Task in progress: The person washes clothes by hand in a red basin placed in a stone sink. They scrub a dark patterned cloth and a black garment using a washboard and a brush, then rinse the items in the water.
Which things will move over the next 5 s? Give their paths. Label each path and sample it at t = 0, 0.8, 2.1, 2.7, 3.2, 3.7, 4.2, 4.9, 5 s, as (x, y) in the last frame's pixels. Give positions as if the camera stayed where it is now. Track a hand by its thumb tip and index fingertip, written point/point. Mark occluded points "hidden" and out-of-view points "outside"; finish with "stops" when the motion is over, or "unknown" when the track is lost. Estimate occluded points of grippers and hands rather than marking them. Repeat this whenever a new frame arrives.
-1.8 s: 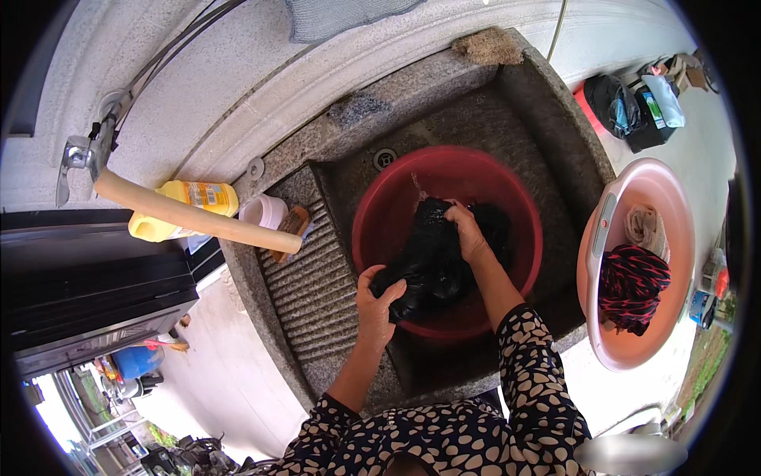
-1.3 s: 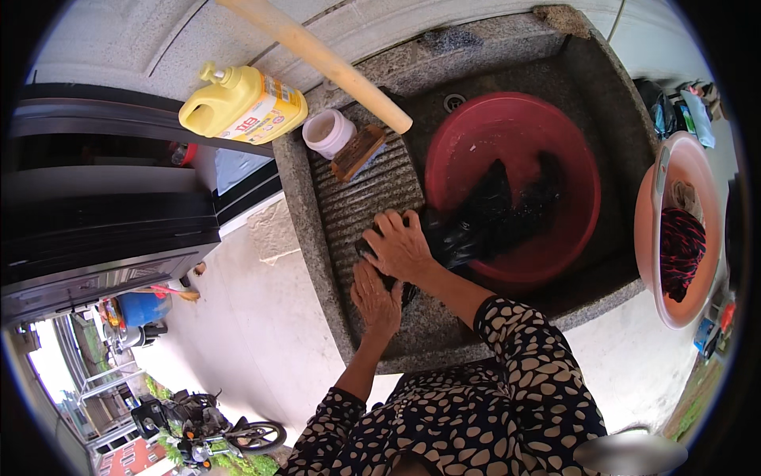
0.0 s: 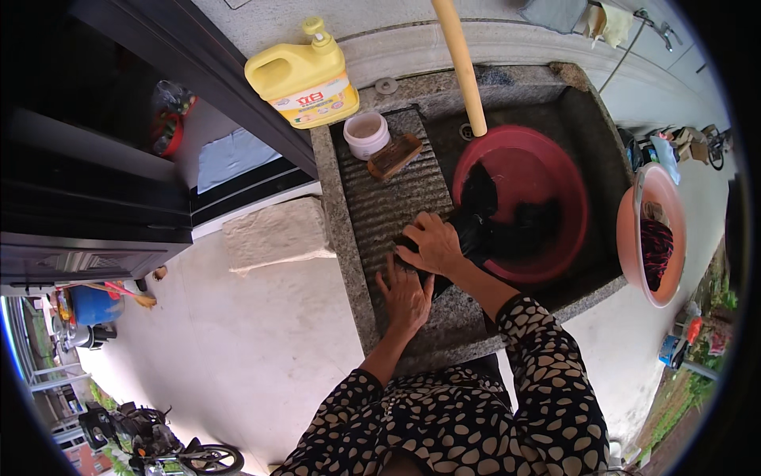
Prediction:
wet black garment: (461, 240) (470, 240) (465, 243) (462, 234) (442, 254) (469, 234) (445, 268) (446, 253) (448, 253)
left hand: (432, 277)/(407, 255) (431, 277)/(410, 258) (426, 250)/(412, 239) (395, 219)/(386, 232) (404, 248)/(385, 245) (409, 244)/(394, 236) (415, 268)/(392, 261) (406, 254)/(395, 245) (413, 257)/(405, 249)
right hand: (405, 236)/(415, 228) (408, 220)/(421, 223) (481, 226)/(478, 209) (534, 238)/(530, 225) (482, 226)/(481, 216) (524, 187)/(517, 185) (443, 223)/(440, 204) (456, 190)/(460, 174) (466, 181)/(464, 163)

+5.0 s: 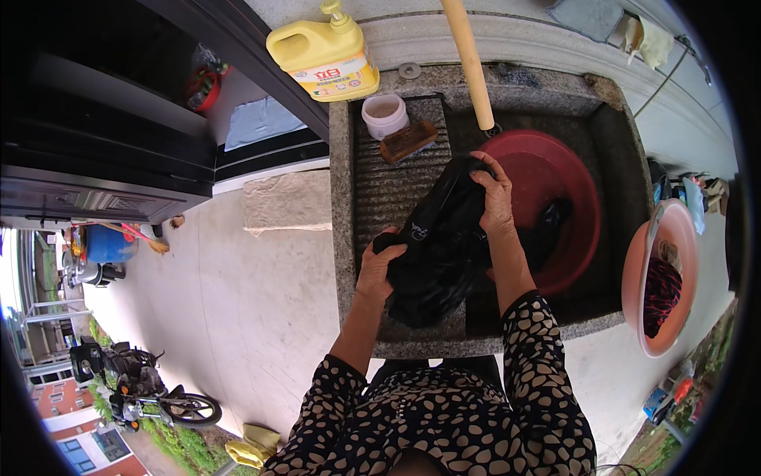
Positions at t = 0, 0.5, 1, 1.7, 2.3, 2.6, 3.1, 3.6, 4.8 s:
wet black garment: (440, 244) (437, 242) (442, 239) (445, 244) (445, 242) (449, 254) (451, 249) (447, 248) (454, 238)
left hand: (404, 241)/(398, 232) (383, 226)/(388, 218) (402, 229)/(395, 230) (432, 272)/(418, 248) (436, 269)/(407, 231) (442, 275)/(419, 234) (440, 277)/(419, 235) (434, 272)/(422, 237) (395, 271)/(382, 267)
right hand: (470, 175)/(471, 157) (460, 180)/(458, 163) (467, 175)/(466, 164) (425, 188)/(430, 176) (417, 188)/(426, 177) (425, 189)/(431, 187) (434, 182)/(439, 179) (419, 182)/(428, 180) (532, 202)/(511, 167)

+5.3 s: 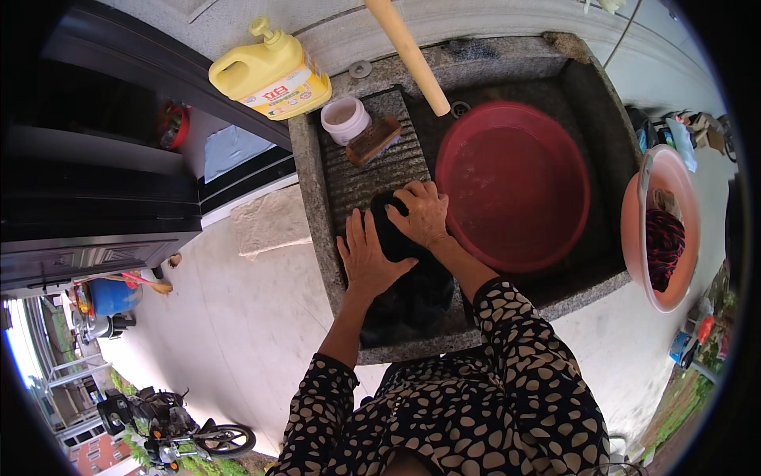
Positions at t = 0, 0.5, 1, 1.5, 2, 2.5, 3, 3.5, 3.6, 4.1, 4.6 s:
wet black garment: (407, 268) (414, 255) (410, 249) (406, 254) (395, 252) (393, 233) (405, 252) (405, 253) (406, 256) (417, 259) (522, 195)
left hand: (413, 264)/(371, 218) (420, 271)/(378, 226) (419, 262)/(375, 224) (404, 250)/(370, 220) (387, 216)/(375, 199) (380, 195)/(363, 192) (393, 213)/(383, 219) (416, 290)/(393, 238) (414, 309)/(403, 254) (392, 283)/(394, 253) (496, 219)/(500, 196)
right hand: (394, 211)/(400, 200) (392, 175)/(398, 163) (394, 188)/(396, 172) (393, 191)/(400, 187) (392, 199)/(402, 190) (383, 185)/(391, 180) (392, 205)/(403, 205) (420, 280)/(414, 227) (428, 288)/(416, 239) (459, 277)/(465, 247) (568, 205)/(574, 174)

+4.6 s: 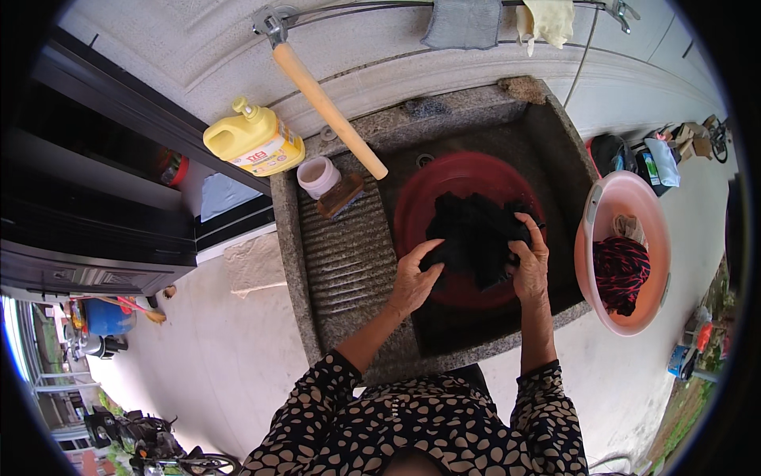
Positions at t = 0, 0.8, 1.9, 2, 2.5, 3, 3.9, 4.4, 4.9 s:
wet black garment: (478, 238) (470, 223) stops
small pale pink plastic jar: (317, 176) (321, 174) (263, 322) (259, 354) (313, 428) (377, 378) hidden hidden hidden
wooden scrub brush with blue bristles: (341, 195) (341, 198) (352, 220) (358, 229) (394, 334) (407, 353) (398, 386) (381, 345) hidden
left hand: (442, 262)/(443, 242) (340, 184)/(295, 182) (283, 334)/(240, 321) (283, 355)/(239, 341) (336, 427)/(298, 411) (401, 375)/(366, 368) (382, 376)/(372, 371) (353, 415)/(350, 409) (370, 403)/(369, 395)
right hand: (510, 245)/(516, 215) (358, 205)/(345, 185) (353, 214)/(352, 199) (367, 217)/(368, 204) (425, 312)/(405, 303) (444, 331)/(413, 327) (414, 380)/(408, 372) (383, 338)/(384, 329) (383, 328)/(390, 319)

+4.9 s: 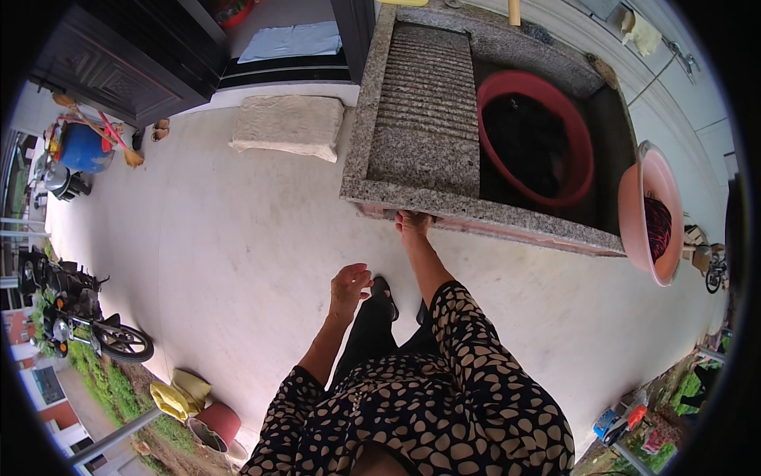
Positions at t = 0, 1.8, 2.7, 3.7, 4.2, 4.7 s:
wet black garment: (526, 140) (530, 153) (541, 142) (541, 152) (526, 154) (546, 144)
left hand: (373, 271)/(371, 264) (502, 155)/(495, 134) (524, 130)/(515, 131) (521, 142)/(515, 150) (493, 136)/(484, 114) (498, 103)/(511, 114)
right hand: (412, 199)/(420, 195) (531, 138)/(540, 129) (550, 139)/(558, 137) (540, 136)/(549, 137) (524, 150)/(528, 131) (505, 116)/(512, 119)

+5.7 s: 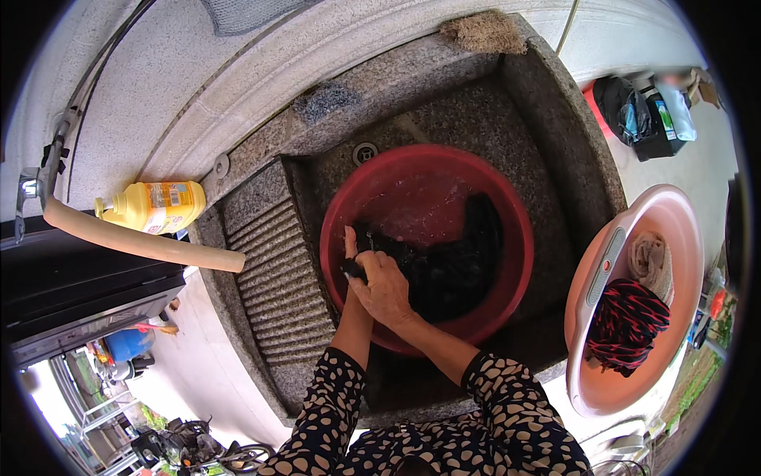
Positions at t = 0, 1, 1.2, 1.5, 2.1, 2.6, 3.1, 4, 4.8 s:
wet black garment: (430, 268) (445, 262) (440, 266) (412, 250) (433, 267) (435, 255) (440, 248) (409, 303) (503, 343)
left hand: (347, 255)/(373, 245) (355, 233)/(383, 226) (366, 251)/(382, 238) (352, 232)/(353, 220) (359, 241)/(388, 237) (381, 247)/(381, 242) (413, 253)/(398, 245) (364, 312)/(332, 281) (469, 373)/(470, 366)
right hand: (352, 279)/(359, 265) (378, 246)/(384, 238) (357, 277)/(367, 274) (433, 199)/(437, 170) (383, 312)/(384, 304) (466, 206)/(473, 193) (426, 213)/(428, 196) (497, 313)/(476, 310) unknown

